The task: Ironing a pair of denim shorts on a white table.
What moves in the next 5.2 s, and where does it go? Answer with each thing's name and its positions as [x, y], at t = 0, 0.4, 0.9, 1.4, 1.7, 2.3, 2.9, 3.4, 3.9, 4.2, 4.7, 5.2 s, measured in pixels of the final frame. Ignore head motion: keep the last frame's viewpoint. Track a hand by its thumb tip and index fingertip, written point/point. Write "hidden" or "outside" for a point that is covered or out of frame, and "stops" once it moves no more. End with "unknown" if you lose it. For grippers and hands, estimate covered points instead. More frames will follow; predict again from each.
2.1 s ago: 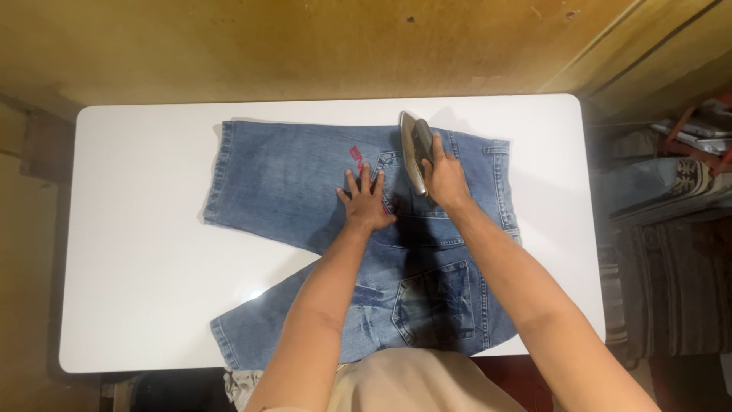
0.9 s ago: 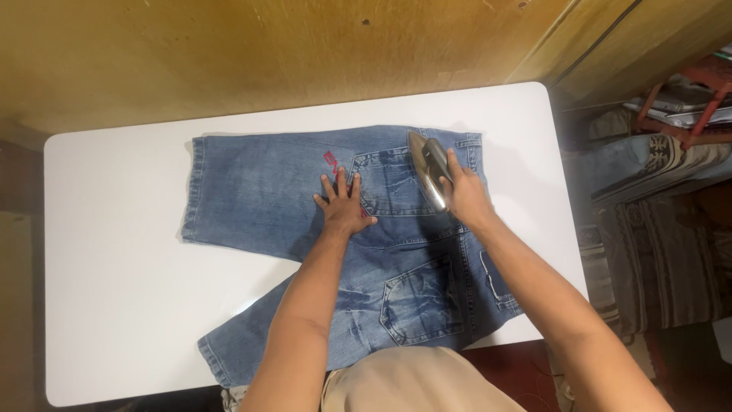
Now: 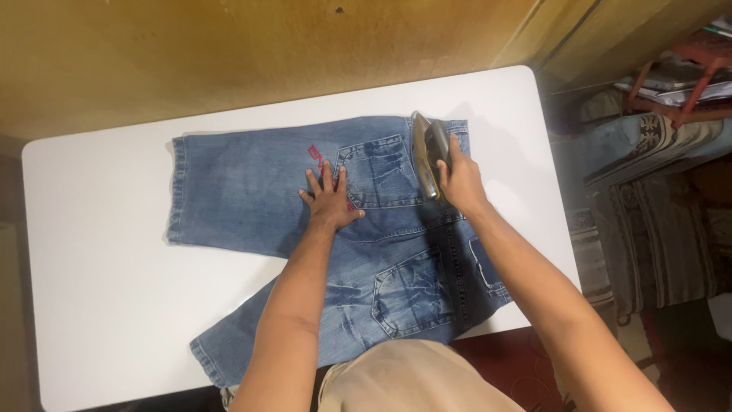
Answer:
metal clothes iron with dark handle: [431, 154] [440, 168] [445, 156] [452, 160] [467, 156] [463, 160] [455, 164] [441, 157] [430, 142] [430, 151] [422, 171] [405, 161]
left hand: [365, 216]/[342, 169] [368, 214]/[344, 166] [403, 220]/[395, 173] [404, 220]/[395, 173] [404, 220]/[395, 173] [406, 219]/[397, 172] [406, 218]/[396, 171] [405, 218]/[395, 171] [404, 219]/[396, 172] [404, 220]/[395, 172] [394, 200]/[375, 156] [381, 204]/[366, 163]
right hand: [442, 164]/[454, 135] [450, 172]/[464, 144] [455, 164]/[469, 135] [464, 163]/[476, 133] [477, 167]/[494, 139] [473, 171]/[488, 141] [464, 169]/[474, 139] [451, 166]/[463, 134] [439, 149]/[453, 120] [438, 158]/[452, 128] [424, 166]/[438, 153] [405, 155]/[413, 152]

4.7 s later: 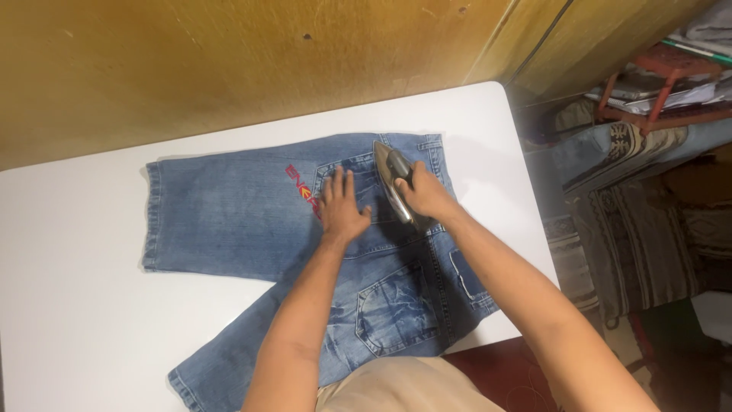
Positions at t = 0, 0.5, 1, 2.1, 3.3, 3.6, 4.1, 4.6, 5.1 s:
metal clothes iron with dark handle: [397, 182] [379, 173] [374, 171] [365, 163] [354, 174] [344, 171] [354, 202] [350, 224] [361, 238]
left hand: [372, 212]/[350, 169] [359, 216]/[342, 177] [359, 217]/[343, 177] [358, 215]/[341, 176] [334, 225]/[306, 189] [333, 226]/[306, 190] [326, 232]/[309, 202] [312, 261]/[279, 225] [314, 272]/[277, 234]
right hand: [399, 178]/[412, 164] [378, 168]/[387, 164] [368, 160]/[381, 162] [360, 150]/[376, 153] [349, 163]/[364, 161] [336, 156]/[353, 158] [344, 190]/[360, 189] [338, 232]/[349, 210] [352, 251]/[359, 226]

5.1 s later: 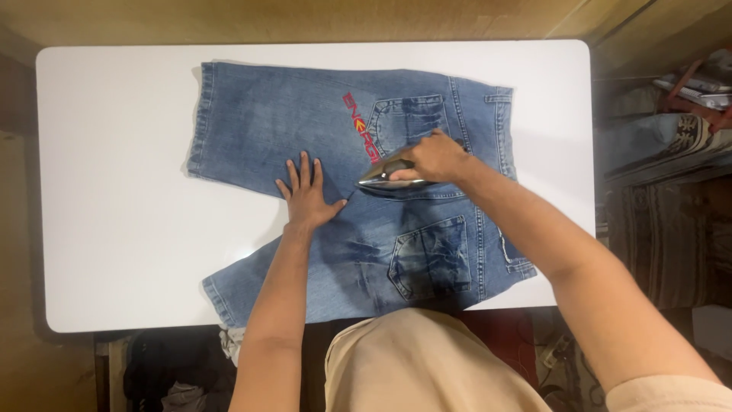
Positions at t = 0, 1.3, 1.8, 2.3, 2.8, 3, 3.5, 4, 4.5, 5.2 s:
metal clothes iron with dark handle: [403, 174] [443, 163] [458, 157] [477, 160] [505, 138] [506, 131] [507, 139] [516, 140] [491, 130] [492, 142]
left hand: [344, 204]/[314, 159] [350, 194]/[332, 161] [395, 194]/[379, 159] [397, 194]/[382, 156] [442, 183]/[433, 141] stops
right hand: [393, 183]/[401, 163] [433, 181]/[445, 158] [452, 167]/[467, 151] [474, 163]/[490, 159] [512, 127]/[512, 138] [509, 117]/[512, 130] [515, 122]/[518, 138] [521, 121]/[525, 138] [495, 112]/[501, 124] [495, 130]/[502, 137]

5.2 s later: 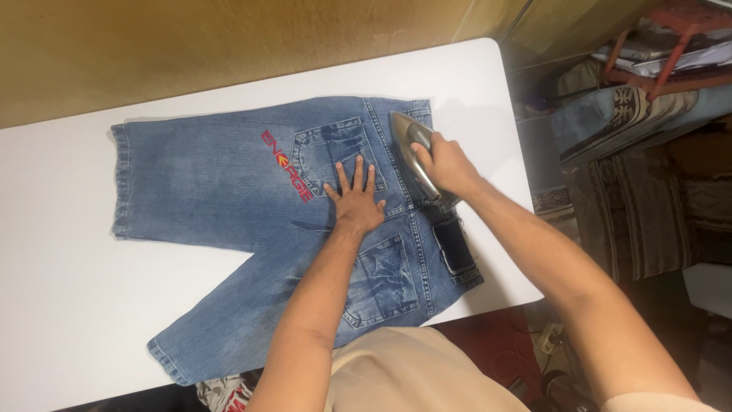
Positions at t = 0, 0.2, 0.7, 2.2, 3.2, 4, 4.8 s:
metal clothes iron with dark handle: [417, 154] [409, 151] [421, 158] [347, 195] [292, 241] [286, 243] [194, 238]
blue denim shorts with red lettering: [303, 231] [303, 231] [303, 231] [303, 231] [331, 244] [318, 238] [318, 238]
left hand: [384, 201]/[370, 165] [384, 201]/[369, 164] [384, 202]/[369, 165] [317, 232]/[301, 214] [311, 288]/[308, 284] [220, 261]/[222, 236] [178, 274]/[147, 262]
right hand: [415, 143]/[428, 147] [403, 134]/[419, 138] [417, 145]/[433, 143] [334, 201]/[346, 181] [296, 252]/[296, 228] [286, 252]/[293, 225] [181, 250]/[199, 220]

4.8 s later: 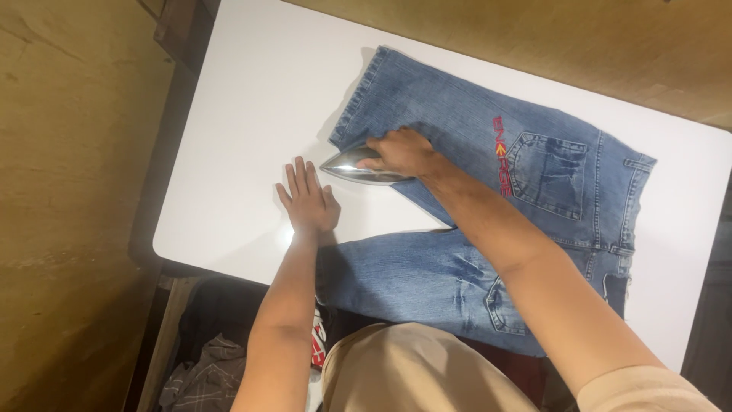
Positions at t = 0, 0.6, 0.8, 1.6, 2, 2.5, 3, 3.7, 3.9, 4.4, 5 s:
metal clothes iron with dark handle: [367, 165] [436, 184] [461, 193] [402, 181] [428, 187] [452, 199] [393, 184] [466, 207] [461, 213] [402, 197] [498, 197]
left hand: [327, 189]/[305, 163] [323, 182]/[303, 156] [354, 185]/[361, 158] [335, 186]/[354, 154] [333, 185]/[349, 149] [328, 188]/[343, 149] [337, 184]/[344, 151] [330, 186]/[341, 148] [331, 186]/[341, 148] [347, 189]/[342, 154] [388, 190]/[375, 157]
right hand: [357, 170]/[373, 152] [435, 191]/[445, 173] [465, 206]/[473, 188] [395, 183]/[408, 167] [427, 190]/[436, 174] [453, 210]/[461, 190] [387, 191]/[401, 172] [469, 224]/[476, 203] [461, 229]/[468, 207] [398, 202]/[412, 185] [501, 199]/[512, 182]

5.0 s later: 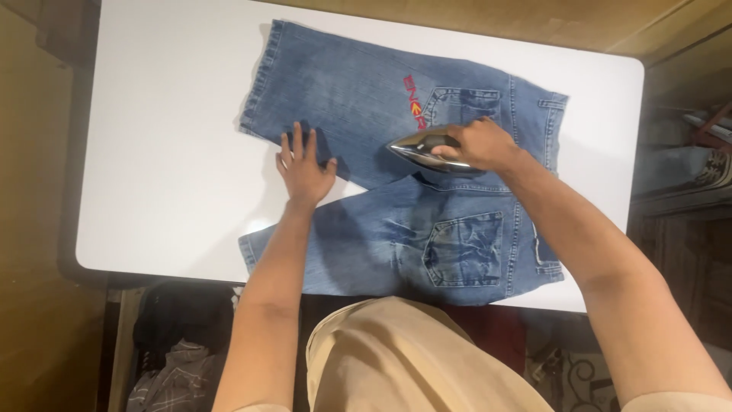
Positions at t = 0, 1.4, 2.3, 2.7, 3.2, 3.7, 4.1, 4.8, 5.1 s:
metal clothes iron with dark handle: [432, 150] [337, 162] [321, 147] [331, 100] [316, 102] [357, 97] [356, 105] [373, 115] [318, 136]
left hand: [329, 160]/[310, 129] [261, 165]/[267, 129] [263, 168]/[261, 128] [277, 154]/[268, 127] [284, 144]/[256, 120] stops
right hand: [433, 151]/[445, 134] [334, 170]/[346, 147] [310, 133]/[328, 126] [318, 81]/[337, 77] [306, 91]/[323, 86] [352, 79]/[372, 81] [349, 85]/[361, 97] [370, 101]/[385, 107] [307, 129]/[322, 120]

